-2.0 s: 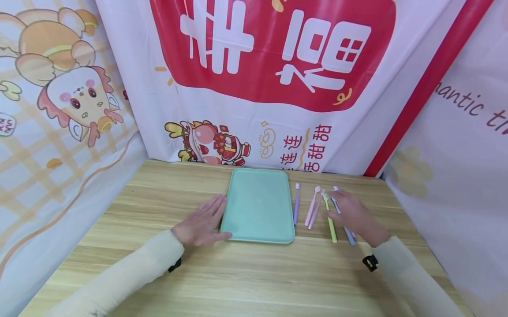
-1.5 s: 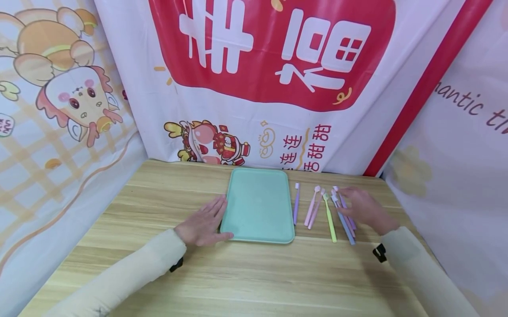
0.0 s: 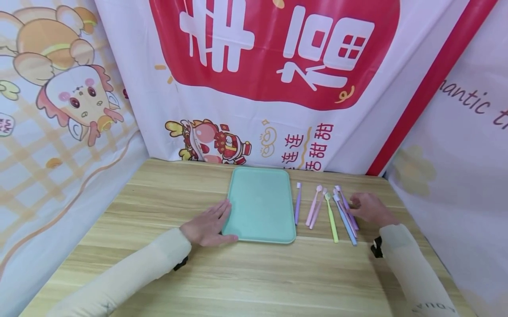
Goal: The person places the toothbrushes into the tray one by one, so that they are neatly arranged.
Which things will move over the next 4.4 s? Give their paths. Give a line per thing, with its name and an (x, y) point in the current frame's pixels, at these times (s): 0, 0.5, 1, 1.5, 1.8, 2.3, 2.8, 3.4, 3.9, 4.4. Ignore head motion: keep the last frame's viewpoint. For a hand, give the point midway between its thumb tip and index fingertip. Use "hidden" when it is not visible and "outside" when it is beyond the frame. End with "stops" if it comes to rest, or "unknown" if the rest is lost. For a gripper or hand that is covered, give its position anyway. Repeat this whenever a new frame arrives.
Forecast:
purple toothbrush: (348, 209) (348, 209) (348, 209) (349, 207) (350, 208) (353, 208) (353, 207) (348, 203) (334, 201) (312, 200)
right hand: (343, 208) (342, 208) (341, 207) (342, 208) (343, 207) (344, 207) (345, 205) (340, 201) (327, 199) (305, 198)

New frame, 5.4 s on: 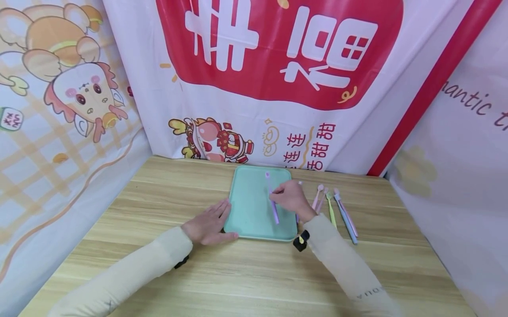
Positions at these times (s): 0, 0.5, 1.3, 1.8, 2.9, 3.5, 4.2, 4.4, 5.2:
purple toothbrush: (272, 198) (254, 198) (241, 200) stops
right hand: (267, 196) (250, 197) (237, 198) (235, 197) (235, 199) (235, 200) (237, 199) (240, 196) (277, 187)

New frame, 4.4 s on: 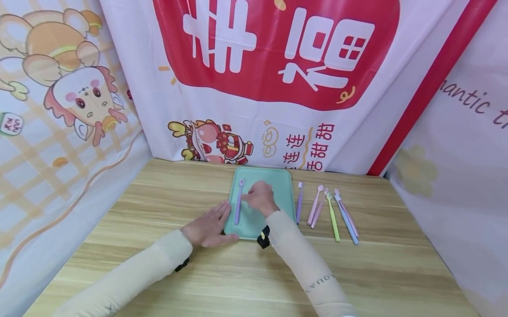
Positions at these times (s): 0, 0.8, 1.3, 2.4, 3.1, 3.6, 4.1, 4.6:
right hand: (240, 198) (276, 188) (308, 191) (330, 219) stops

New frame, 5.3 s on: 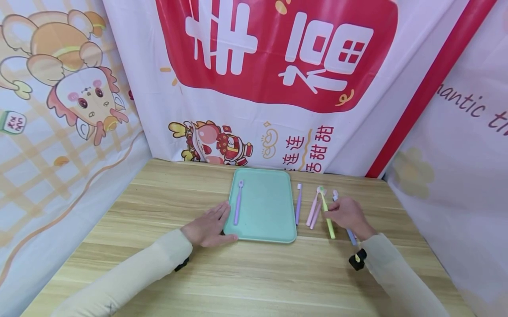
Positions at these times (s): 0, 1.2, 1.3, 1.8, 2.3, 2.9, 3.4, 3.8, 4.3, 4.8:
yellow-green toothbrush: (327, 214) (298, 208) (295, 208) (276, 206) (260, 204) (251, 201) (249, 200) (247, 202) stops
right hand: (322, 214) (294, 209) (291, 209) (273, 206) (256, 205) (246, 201) (244, 201) stops

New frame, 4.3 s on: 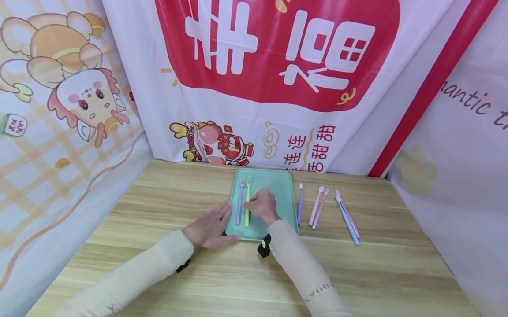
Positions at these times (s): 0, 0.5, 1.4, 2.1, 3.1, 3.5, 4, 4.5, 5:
right hand: (242, 205) (243, 205) (243, 205) (250, 204) (301, 202) (324, 199) (342, 202) (348, 211) (345, 215)

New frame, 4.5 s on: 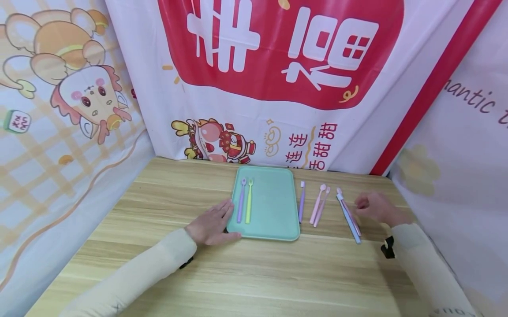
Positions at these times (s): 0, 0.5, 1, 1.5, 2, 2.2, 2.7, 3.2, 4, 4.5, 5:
pink toothbrush: (350, 212) (350, 212) (350, 211) (351, 210) (350, 210) (351, 209) (354, 207) (350, 207) (330, 208) (316, 209) (304, 208)
right hand: (350, 209) (347, 214) (345, 213) (344, 212) (344, 211) (345, 211) (348, 209) (344, 207) (325, 207) (310, 208) (297, 207)

